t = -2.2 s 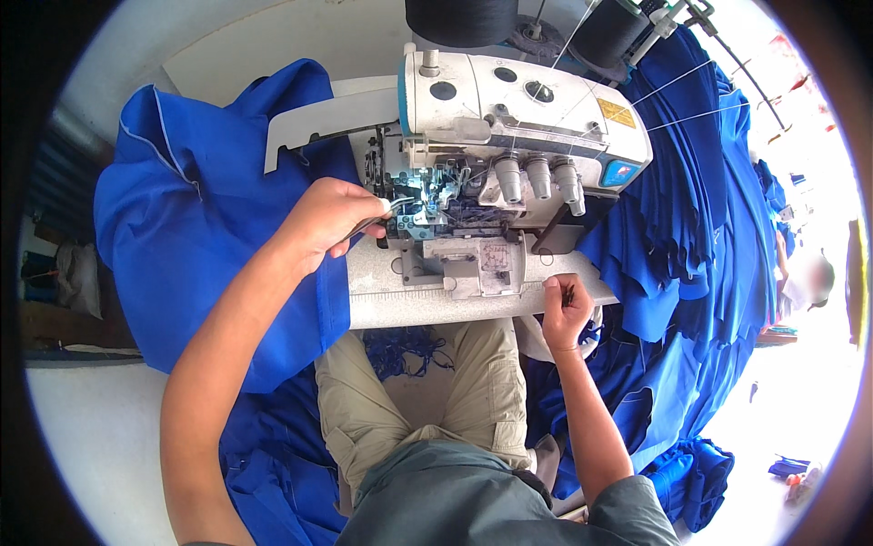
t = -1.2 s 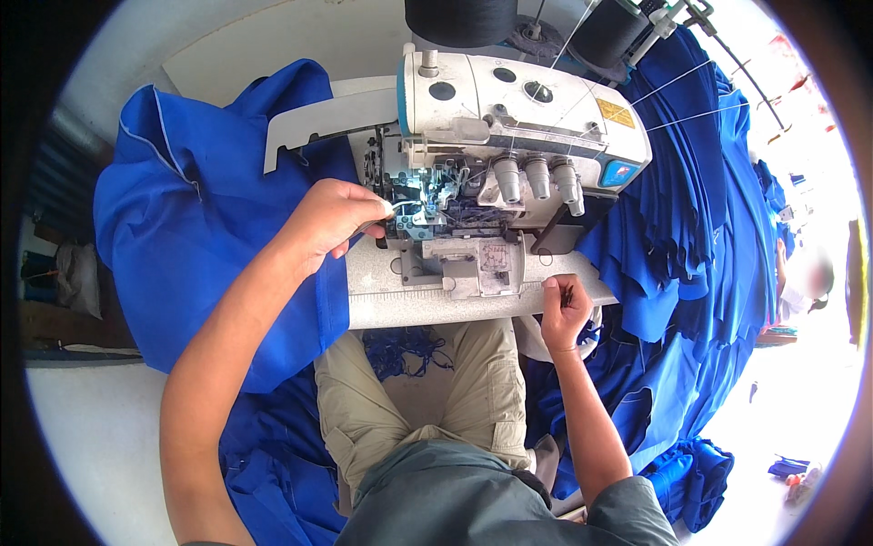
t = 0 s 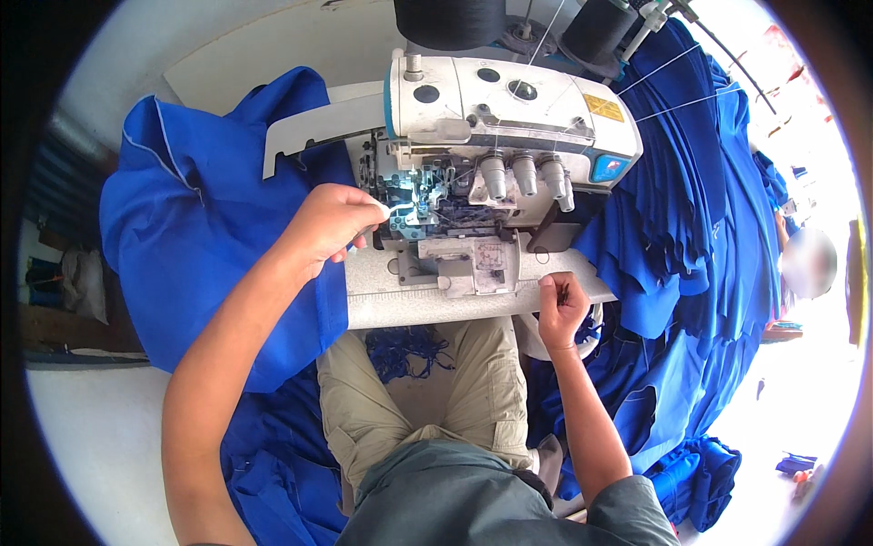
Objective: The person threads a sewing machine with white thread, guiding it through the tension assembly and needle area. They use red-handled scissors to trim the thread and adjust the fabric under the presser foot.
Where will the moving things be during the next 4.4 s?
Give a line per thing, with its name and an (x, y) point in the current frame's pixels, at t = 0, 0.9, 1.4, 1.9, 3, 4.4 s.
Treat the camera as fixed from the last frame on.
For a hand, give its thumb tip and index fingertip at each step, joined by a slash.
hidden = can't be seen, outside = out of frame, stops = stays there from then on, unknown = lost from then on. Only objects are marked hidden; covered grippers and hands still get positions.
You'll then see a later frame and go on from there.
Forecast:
curved metal tweezers: (393, 209) (332, 245) (311, 246) (320, 236) (306, 240) hidden
left hand: (385, 213)/(382, 223) (323, 250)/(322, 256) (301, 252)/(302, 259) (313, 239)/(313, 246) (299, 247)/(304, 249) (357, 319)/(377, 317)
right hand: (547, 278)/(546, 287) (544, 278)/(545, 286) (544, 278)/(546, 286) (590, 255)/(578, 270) (604, 209)/(602, 212) (395, 353)/(380, 360)

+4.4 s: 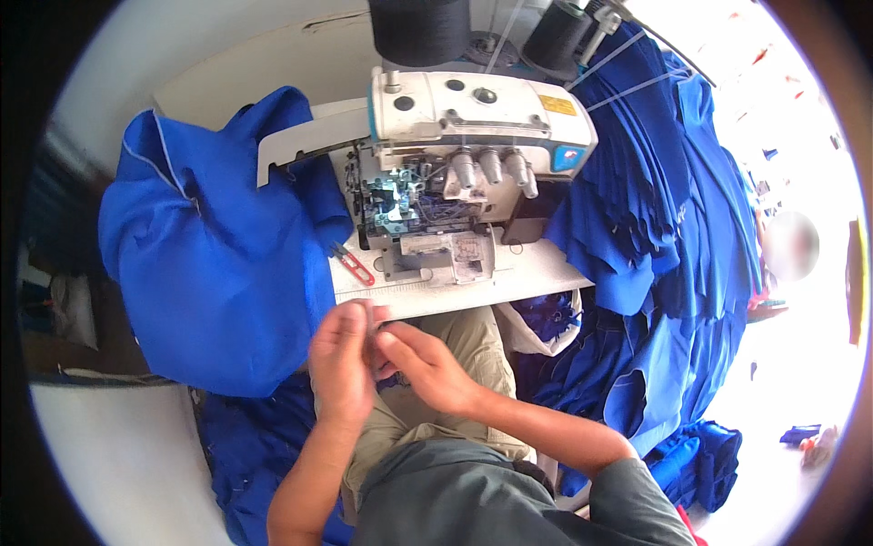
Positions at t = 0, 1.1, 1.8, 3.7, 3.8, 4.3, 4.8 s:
left hand: (349, 310)/(366, 308) (348, 333)/(338, 314) stops
right hand: (385, 338)/(371, 348) (459, 229)/(453, 252) (455, 226)/(451, 245) (460, 231)/(457, 247) (460, 230)/(457, 247) (463, 230)/(460, 248) (455, 231)/(455, 246)

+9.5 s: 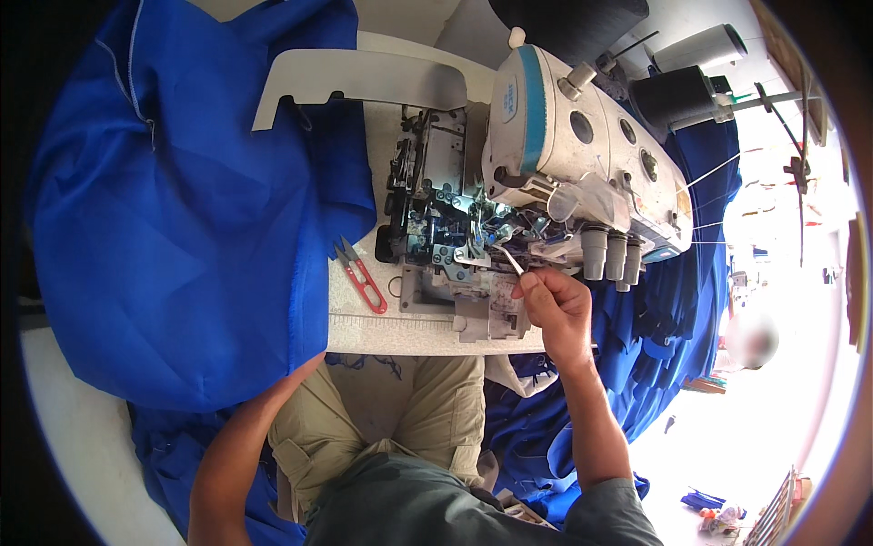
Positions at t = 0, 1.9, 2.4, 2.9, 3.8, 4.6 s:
curved metal tweezers: (513, 262) (507, 270) (504, 270) (516, 311) (472, 311) (496, 361)
right hand: (526, 282)/(513, 297) (522, 288)/(504, 299) (519, 284)/(497, 300) (529, 311)/(505, 331) (497, 321)/(474, 340) (481, 378)/(476, 382)

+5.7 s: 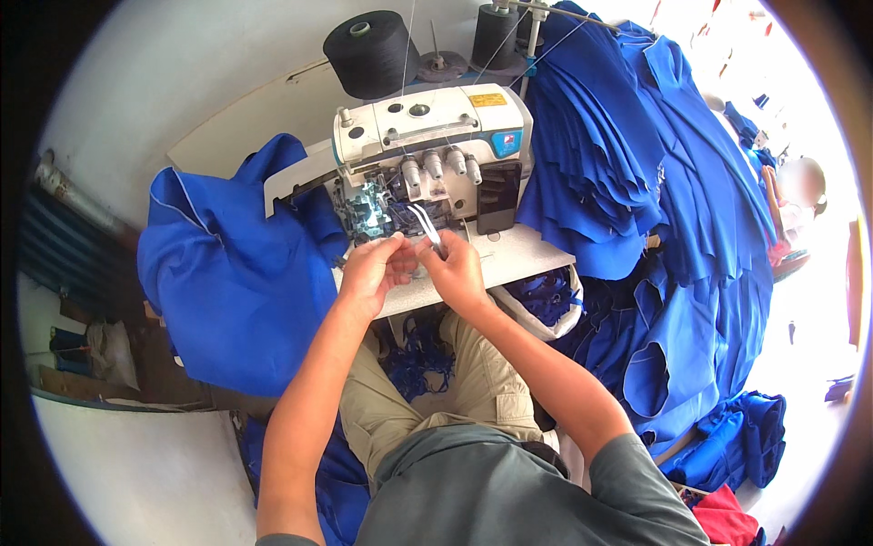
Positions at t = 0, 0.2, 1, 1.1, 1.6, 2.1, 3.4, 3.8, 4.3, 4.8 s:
curved metal tweezers: (430, 229) (442, 224) (447, 220) (457, 220) (435, 227) (430, 225) stops
left hand: (397, 236)/(406, 244) (388, 241)/(387, 232) (410, 239)/(410, 232) (408, 239)/(409, 232) (408, 237)/(407, 231) (409, 241)/(410, 232) (403, 238)/(404, 233) (403, 237)/(403, 232) (407, 245)/(410, 224) (409, 246)/(411, 226)
right hand: (420, 247)/(423, 251) (425, 240)/(426, 244) (428, 234)/(430, 238) (434, 232)/(434, 233) (420, 246)/(426, 234) (423, 237)/(431, 234) (415, 244)/(421, 229) (421, 239)/(429, 233) stops

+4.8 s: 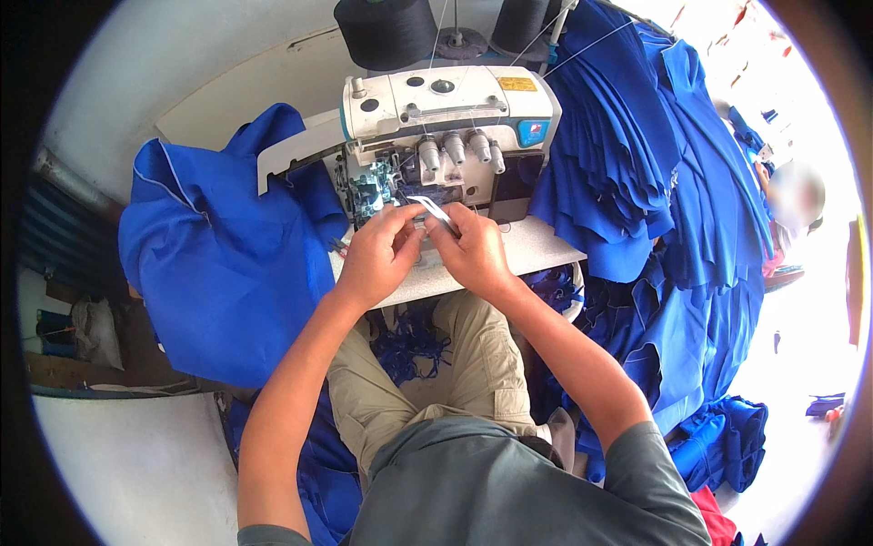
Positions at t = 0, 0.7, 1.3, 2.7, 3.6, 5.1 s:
curved metal tweezers: (438, 213) (457, 211) (444, 214) (542, 207) hidden hidden
white sewing thread: (423, 220) (430, 218) (422, 218) (473, 213) (428, 215) (446, 226)
left hand: (417, 234)/(421, 213) (416, 225)/(415, 220) (417, 225)/(416, 223) (421, 213)/(420, 210) (422, 216)/(420, 214) (419, 221)/(422, 224)
right hand: (432, 224)/(438, 225) (442, 222)/(441, 219) (430, 221)/(437, 219) (549, 211)/(522, 222) (522, 123)/(520, 140) (512, 248)/(498, 256)

